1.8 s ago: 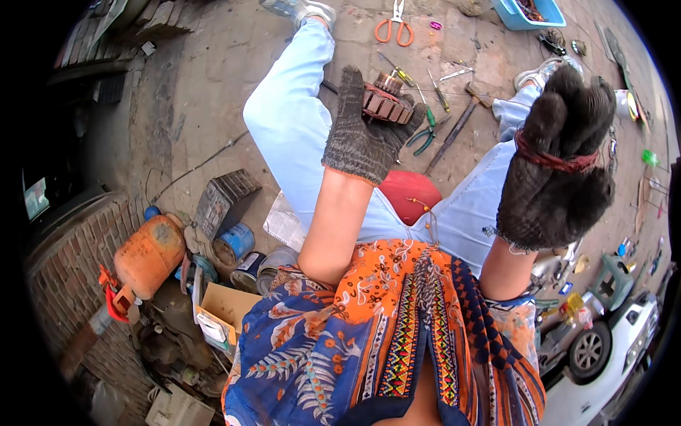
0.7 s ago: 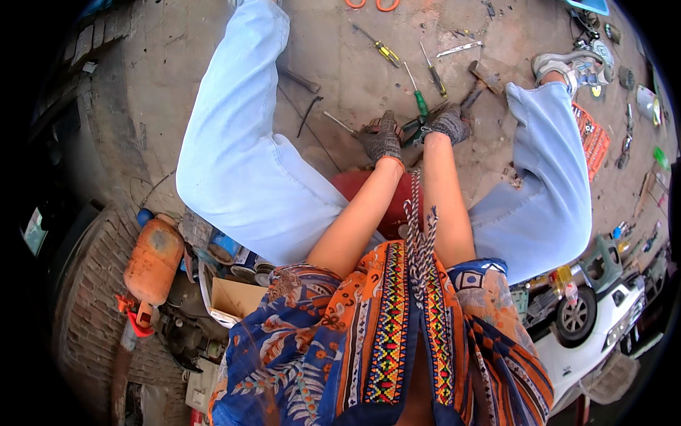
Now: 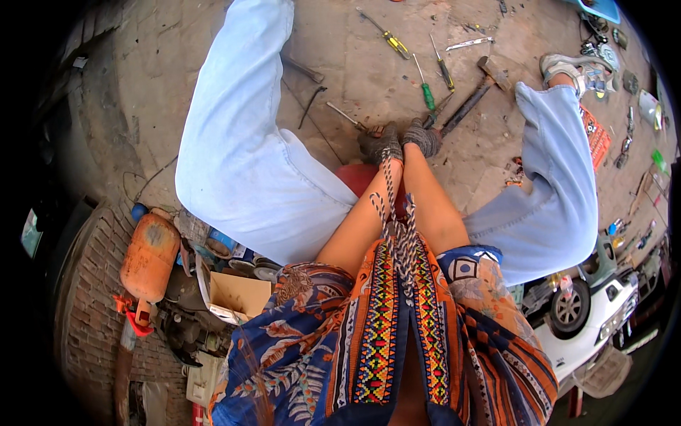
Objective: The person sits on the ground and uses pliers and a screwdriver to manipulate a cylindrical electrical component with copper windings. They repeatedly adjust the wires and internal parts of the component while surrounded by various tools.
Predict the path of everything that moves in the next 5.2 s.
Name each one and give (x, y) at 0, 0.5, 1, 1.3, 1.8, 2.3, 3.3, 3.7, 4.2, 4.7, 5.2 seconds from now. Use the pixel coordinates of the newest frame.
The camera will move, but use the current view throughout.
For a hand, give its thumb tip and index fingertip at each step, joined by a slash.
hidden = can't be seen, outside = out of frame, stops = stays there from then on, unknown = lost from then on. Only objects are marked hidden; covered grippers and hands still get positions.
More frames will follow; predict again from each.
copper-wound motor armature: hidden hidden (385, 92) (377, 96) (372, 126) (364, 125) (370, 131) (371, 146) (368, 134) (361, 147) (378, 156)
green-handled long-nose pliers: (431, 117) (440, 93) (415, 161) (429, 192) (426, 204) (438, 220) (431, 206) (429, 189) (432, 210) (436, 203) (439, 207)
coil of copper wire: hidden hidden (432, 170) (454, 202) (458, 215) (472, 217) (459, 206) (470, 184) (464, 209) (469, 196) (469, 192)
left hand: (385, 125)/(374, 132) (375, 84)/(380, 94) (358, 70)/(373, 80) (347, 72)/(361, 77) (345, 98)/(351, 103) (352, 122)/(352, 68) (317, 104)/(348, 105) (334, 104)/(348, 140) (335, 119)/(350, 88) (390, 143)/(374, 109) (407, 145)/(395, 122)
right hand: (416, 116)/(429, 130) (440, 112)/(436, 108) (404, 185)/(404, 173) (426, 220)/(420, 192) (432, 245)/(422, 209) (457, 243)/(429, 210) (432, 230)/(426, 212) (435, 201)/(441, 187) (435, 236)/(431, 200) (447, 223)/(441, 192) (451, 225)/(440, 204)

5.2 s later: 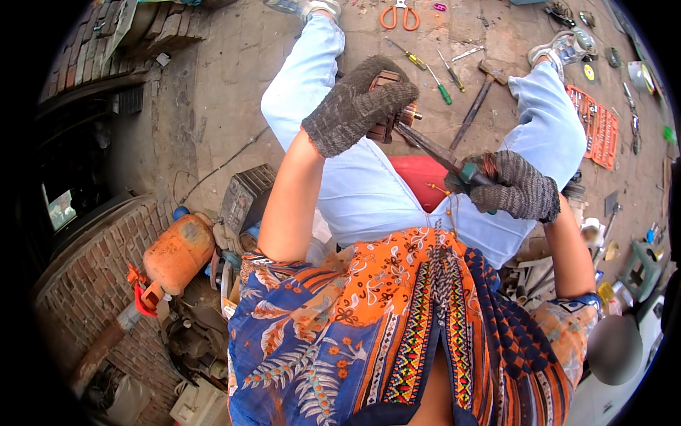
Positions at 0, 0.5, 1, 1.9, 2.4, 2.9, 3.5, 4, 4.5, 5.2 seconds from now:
copper-wound motor armature: (392, 111) (392, 112) (389, 116) (390, 116) (390, 119) (378, 107) (383, 108) (376, 120) (384, 122) (381, 123)
green-handled long-nose pliers: (456, 170) (453, 166) (449, 158) (453, 166) (437, 141) (456, 150) (460, 153) (450, 166) stops
coil of copper wire: (488, 166) (482, 165) (485, 159) (481, 162) (487, 137) (488, 158) (489, 164) (480, 174) stops
left hand: (410, 90)/(405, 88) (409, 90)/(409, 90) (376, 87)/(399, 87) (379, 89)/(395, 82) (354, 82)/(399, 91) (337, 78)/(383, 77) (341, 91)/(373, 80) (324, 99)/(372, 83) (355, 126)/(370, 84) (336, 107)/(371, 88)
right hand: (475, 201)/(464, 187) (470, 194)/(457, 183) (460, 187)/(465, 176) (461, 188)/(454, 182) (446, 163)/(461, 144) (457, 186)/(456, 153) (461, 182)/(458, 175) (451, 201)/(446, 178) (448, 205)/(445, 182) (447, 206)/(441, 178)

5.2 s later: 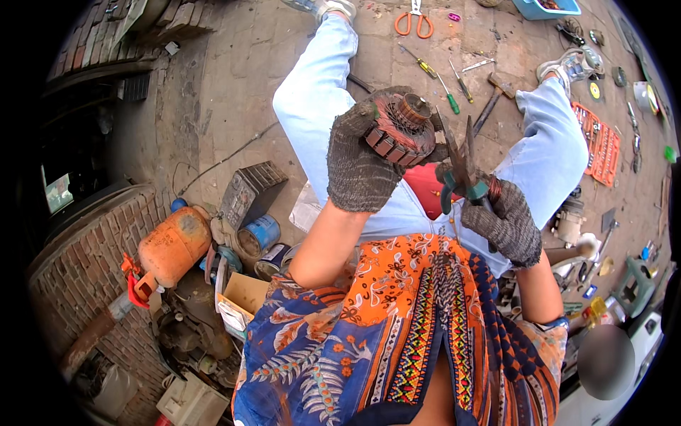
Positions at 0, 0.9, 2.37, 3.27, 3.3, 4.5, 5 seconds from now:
copper-wound motor armature: (402, 130) (398, 135) (399, 137) (395, 140) (396, 138) (414, 169) (426, 180)
green-handled long-nose pliers: (463, 179) (457, 194) (464, 186) (459, 181) (459, 181) (490, 134) (461, 117)
coil of copper wire: (494, 189) (492, 197) (504, 183) (502, 182) (502, 182) (514, 157) (488, 146)
left hand: (360, 110)/(393, 94) (343, 111)/(389, 105) (390, 138)/(388, 103) (387, 151)/(384, 104) (393, 155)/(383, 102) (426, 206)/(393, 133) (441, 207)/(430, 141)
right hand: (460, 216)/(455, 188) (465, 230)/(458, 194) (475, 217)/(476, 191) (467, 210)/(469, 170) (468, 209)/(469, 169) (471, 171)/(471, 152) (438, 180)/(440, 131)

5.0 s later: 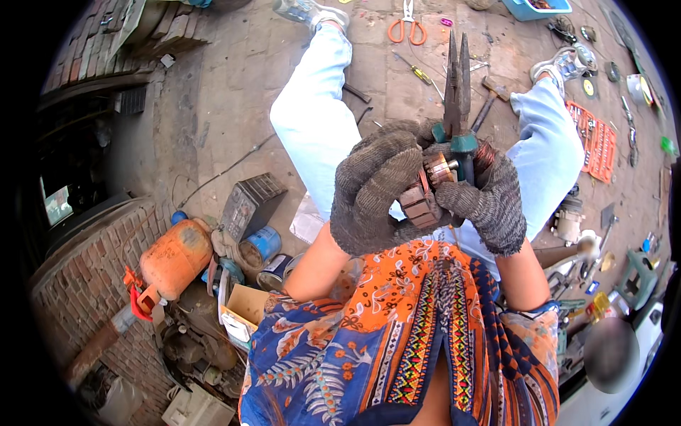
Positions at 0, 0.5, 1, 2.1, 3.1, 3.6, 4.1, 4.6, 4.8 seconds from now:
copper-wound motor armature: (424, 192) (433, 187) (421, 163) (404, 130) (382, 151) (374, 159) (371, 160) (372, 168) (373, 171)
green-handled long-nose pliers: (456, 128) (476, 125) (460, 115) (420, 122) stops
black-handled screwdriver with yellow collar: (457, 89) (457, 89) (457, 89) (457, 89) (479, 138) (465, 187) (463, 197) (457, 194) (456, 197)
coil of copper wire: (484, 155) (497, 162) (489, 148) hidden (548, 149) (554, 204) (552, 219) (524, 200) (522, 202)
left hand: (440, 217)/(426, 154) (435, 248)/(393, 112) (445, 191)/(422, 139) (414, 134)/(402, 121) (411, 172)/(373, 129) (418, 187)/(366, 134) (423, 186)/(358, 134) (414, 193)/(361, 142) (418, 196)/(360, 142)
right hand: (436, 192)/(437, 141) (454, 182)/(449, 149) (446, 159)/(443, 146) (475, 119)/(478, 126) (495, 174)/(500, 147) (484, 225)/(490, 194) (486, 231)/(492, 202) (475, 224)/(475, 203) (472, 228)/(472, 208)

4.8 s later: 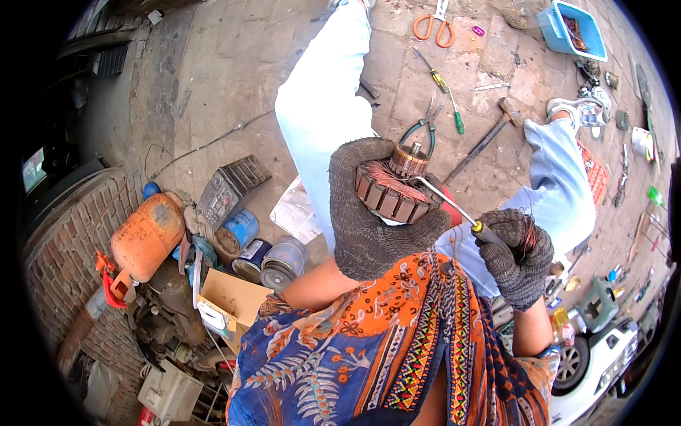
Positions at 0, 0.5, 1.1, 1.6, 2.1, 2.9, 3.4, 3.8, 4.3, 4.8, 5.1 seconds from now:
copper-wound motor armature: (397, 186) (390, 163) (396, 175) (399, 178) (405, 180) (389, 173) (389, 178) (406, 201) (407, 201) (405, 203) (399, 180)
black-handled screwdriver with yellow collar: (475, 225) (517, 209) (484, 199) (490, 210) (496, 222) (485, 211) (482, 209) (489, 203) (480, 202) (482, 188) (475, 190)
coil of copper wire: (529, 236) (560, 238) (553, 206) (569, 214) (575, 230) (565, 222) (561, 211) (560, 178) (548, 172) (538, 148) (544, 166)
left hand: (438, 218)/(387, 153) (418, 196)/(388, 132) (428, 208)/(392, 140) (431, 217)/(399, 140) (442, 226)/(404, 143) (413, 206)/(413, 158) (416, 212)/(398, 155) (414, 269)/(420, 182) (416, 244)/(418, 172) (409, 244)/(423, 185) (418, 219)/(414, 161)
right hand: (481, 252)/(482, 232) (515, 235)/(517, 219) (498, 228)/(503, 203) (516, 235)/(523, 210) (520, 248)/(524, 225) (502, 242)/(507, 216) (505, 239)/(509, 209) (520, 223)/(522, 181) (523, 216)/(536, 156) (522, 204)/(530, 150) (521, 216)/(528, 167)

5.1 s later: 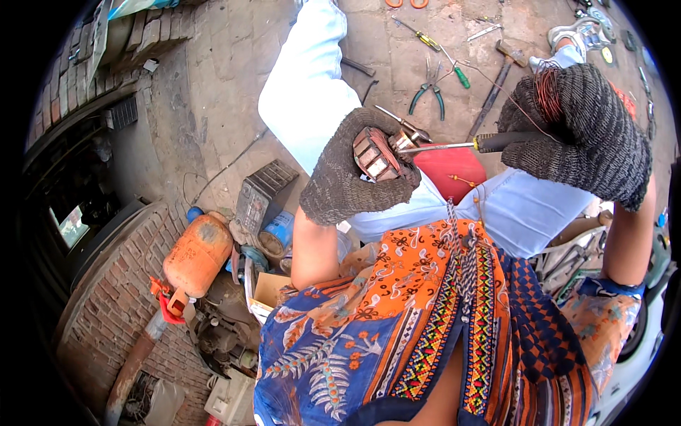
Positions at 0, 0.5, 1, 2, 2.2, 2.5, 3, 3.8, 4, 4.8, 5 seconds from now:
copper-wound motor armature: (383, 153) (359, 143) (353, 140) (366, 154) (366, 153) (365, 152) (359, 150) (362, 158) (364, 162) (382, 149) (370, 140)
black-handled screwdriver with yellow collar: (473, 144) (465, 154) (451, 165) (464, 156) (463, 164) (467, 170) (460, 173) (458, 173) (463, 179) (462, 175) (451, 173)
coil of copper wire: (548, 96) (560, 148) (560, 187) (555, 130) (562, 151) (566, 156) (564, 171) (551, 159) (554, 167) (545, 164) (524, 166)
left hand: (414, 190)/(395, 129) (388, 170)/(360, 118) (370, 158)/(352, 113) (398, 191)/(366, 124) (392, 187)/(368, 123) (391, 186)/(368, 124) (379, 179)/(361, 123) (365, 168)/(368, 132) (364, 206)/(377, 122) (340, 150)/(383, 106) (344, 150)/(364, 102)
right hand: (538, 164)/(529, 101) (505, 189)/(496, 154) (481, 189)/(477, 157) (512, 185)/(505, 151) (508, 191)/(503, 157) (499, 202)/(497, 163) (492, 202)/(487, 173) (498, 199)/(489, 168) (494, 205)/(488, 169) (488, 200)/(484, 163) (477, 198)/(475, 172)

